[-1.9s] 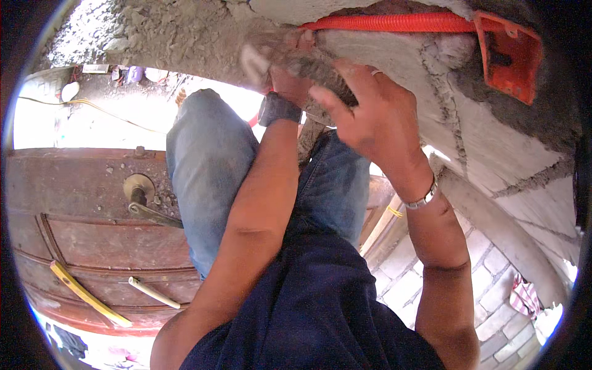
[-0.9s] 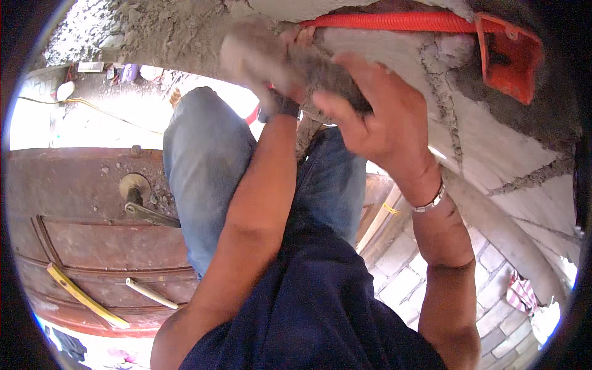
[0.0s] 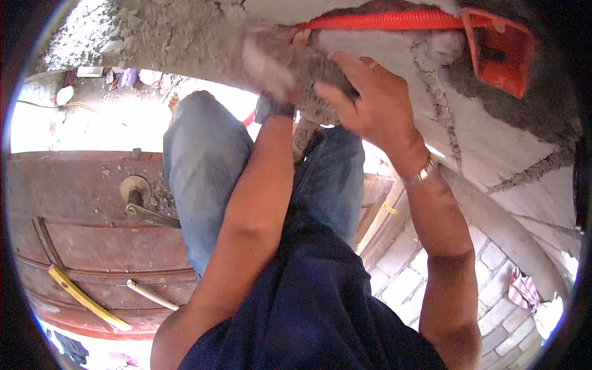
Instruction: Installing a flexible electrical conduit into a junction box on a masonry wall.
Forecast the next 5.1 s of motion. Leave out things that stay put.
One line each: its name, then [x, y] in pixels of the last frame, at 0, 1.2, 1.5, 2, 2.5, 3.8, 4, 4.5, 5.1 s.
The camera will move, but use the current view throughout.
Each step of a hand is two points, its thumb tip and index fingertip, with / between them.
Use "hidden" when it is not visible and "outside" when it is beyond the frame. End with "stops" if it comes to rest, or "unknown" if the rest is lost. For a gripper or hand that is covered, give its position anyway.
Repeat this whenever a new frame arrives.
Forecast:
claw hammer with black and orange grip: [307, 67] [313, 53] [332, 67] [351, 173] [352, 173] [345, 163] [344, 165] [350, 176] [373, 190]
orange flexible corrugated conduit: [305, 26] [305, 25] [312, 26] [301, 26] [289, 57] stops
left hand: [304, 46]/[296, 36] [306, 44]/[298, 39] [303, 47]/[300, 45] [305, 39]/[295, 39] [265, 43]/[259, 34] [246, 179]/[225, 148] [265, 215]/[251, 186] [272, 215]/[259, 186] [269, 203]/[258, 176]
right hand: [320, 89]/[334, 62] [330, 79]/[343, 53] [346, 98]/[360, 74] [355, 189]/[360, 178] [353, 187]/[355, 181] [345, 180]/[349, 172] [347, 178]/[351, 173] [355, 190]/[349, 184] [385, 195]/[364, 197]

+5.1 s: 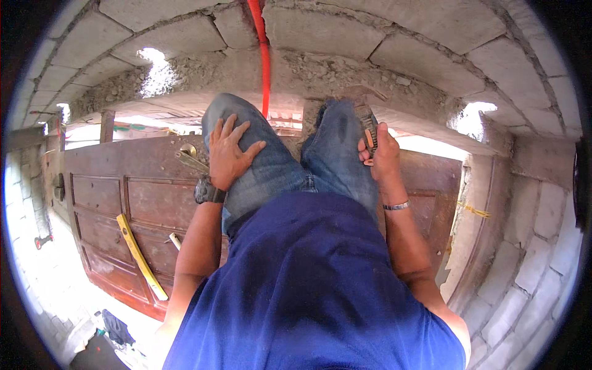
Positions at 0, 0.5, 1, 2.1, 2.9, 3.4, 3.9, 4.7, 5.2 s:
claw hammer with black and orange grip: [367, 122] [360, 116] [286, 117] [221, 117] [203, 128] [198, 124] [205, 119] [200, 121] [201, 128]
orange flexible corrugated conduit: [265, 63] [265, 63] [265, 63] [265, 63] [265, 63] [265, 63] [270, 88] [269, 88] [271, 71]
left hand: [261, 144]/[247, 122] [271, 140]/[253, 117] [291, 111]/[298, 107] [224, 122]/[217, 134] [214, 126]/[213, 138] [207, 126]/[210, 138] [211, 124]/[213, 136] [209, 127]/[210, 136] [210, 139]/[209, 143]
right hand: [382, 122]/[366, 137] [369, 124]/[358, 134] [313, 130]/[310, 119] [351, 124]/[358, 113] [339, 120]/[345, 111] [275, 129]/[285, 131] [258, 125]/[268, 138] [262, 113]/[262, 125] [264, 117]/[267, 131]

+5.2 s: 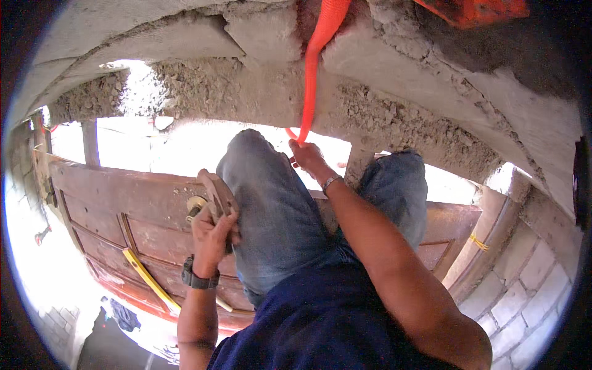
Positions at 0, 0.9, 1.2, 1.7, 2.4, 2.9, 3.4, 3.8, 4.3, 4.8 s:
claw hammer with black and orange grip: [219, 205] [185, 263] stops
orange flexible corrugated conduit: [310, 88] [315, 84] [318, 80] [322, 73] [311, 86] [306, 82] [306, 92] [303, 89] [309, 81] [311, 78]
left hand: [232, 213]/[231, 216] [183, 257]/[182, 264] [177, 248]/[169, 251] [311, 97]/[301, 91] [311, 80]/[308, 84] [310, 82]/[305, 78] [307, 85]/[302, 83] [306, 78]/[297, 75] [312, 75]/[306, 74] [314, 75]/[309, 72]
right hand: [290, 139]/[293, 155] [292, 141]/[299, 150] [291, 140]/[299, 150] [299, 148]/[307, 151] [291, 150]/[299, 153] [307, 157]/[317, 154] [316, 136]/[322, 135] [315, 101]/[317, 93] [329, 95]/[323, 88] [341, 120]/[339, 111]

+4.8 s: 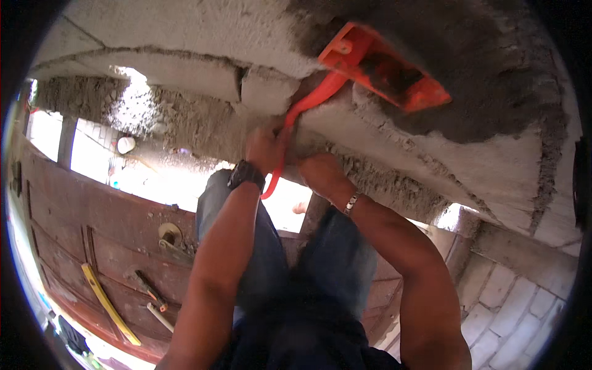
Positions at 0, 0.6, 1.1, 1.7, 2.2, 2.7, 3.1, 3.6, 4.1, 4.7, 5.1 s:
claw hammer with black and orange grip: [148, 288] [148, 288] [148, 288] [147, 287] [134, 259] [269, 171] [265, 166] [265, 170] [276, 159] [270, 155] [271, 153]
left hand: [290, 129]/[285, 126] [288, 128]/[281, 129] [268, 126]/[262, 122] [147, 276]/[138, 281] [145, 230]/[145, 226] [277, 146]/[274, 143] [265, 139]/[269, 142] [266, 143]/[269, 145] [272, 141]/[275, 144] [275, 143]/[277, 145] [273, 139]/[274, 138]
right hand: [306, 170]/[305, 162] [279, 168]/[281, 163] [286, 147]/[292, 143] [271, 154]/[278, 151] [272, 155]/[279, 150] [272, 159]/[274, 151] [275, 159]/[270, 146] [279, 157]/[274, 156] [281, 169]/[289, 160] [281, 166]/[284, 155] [280, 165]/[282, 147]

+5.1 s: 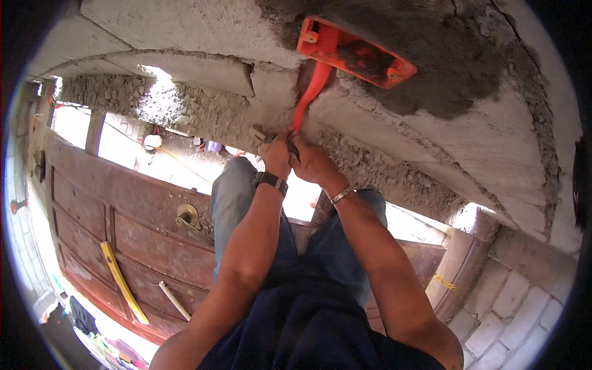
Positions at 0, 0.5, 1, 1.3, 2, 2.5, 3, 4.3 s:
claw hammer with black and orange grip: [282, 142] [284, 133] [317, 168] [318, 181] [315, 175] [320, 177] [323, 173] [308, 138]
orange flexible corrugated conduit: [296, 126] [296, 126] [296, 127] [295, 129] [293, 118] [295, 111] [293, 110] [300, 103]
left hand: [286, 131]/[287, 131] [260, 126]/[279, 128] [286, 132]/[287, 131] [285, 127]/[287, 126] [289, 118]/[290, 115] [298, 116]/[297, 112] [304, 113]/[300, 110] [307, 114]/[307, 113]
right hand: [291, 155]/[294, 139] [282, 134]/[292, 134] [322, 186]/[331, 176] [318, 194]/[331, 187] [313, 188]/[327, 180] [316, 186]/[330, 181] [326, 187]/[339, 182] [309, 157]/[331, 149]

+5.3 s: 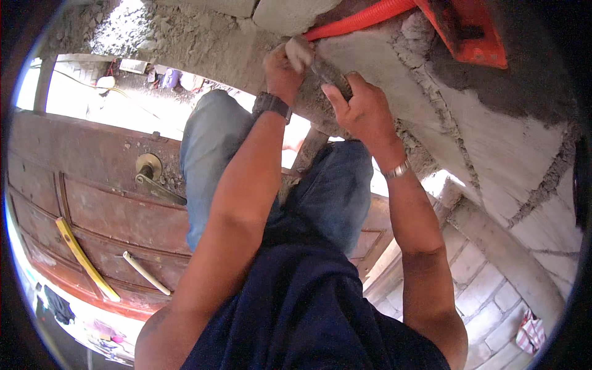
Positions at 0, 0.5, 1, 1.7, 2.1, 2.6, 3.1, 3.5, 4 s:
claw hammer with black and orange grip: [322, 68] [315, 64] [329, 62] [350, 66] [367, 111] [351, 120] [327, 123] [290, 93] [267, 78]
orange flexible corrugated conduit: [313, 35] [314, 26] [326, 30] [297, 37] [299, 37] [298, 39] [299, 40] [300, 38] [306, 36]
left hand: [303, 53]/[299, 48] [294, 52]/[294, 48] [299, 51]/[295, 48] [302, 47]/[296, 47] [303, 46]/[297, 46] [286, 43]/[287, 46] [287, 44]/[287, 46] [293, 44]/[293, 43] [303, 43]/[302, 42]
right hand: [318, 95]/[341, 89] [317, 95]/[340, 89] [328, 85]/[350, 87] [351, 90]/[369, 101] [365, 130]/[370, 144] [350, 141]/[358, 153] [324, 142]/[337, 143] [294, 113]/[317, 108] [277, 97]/[310, 91]

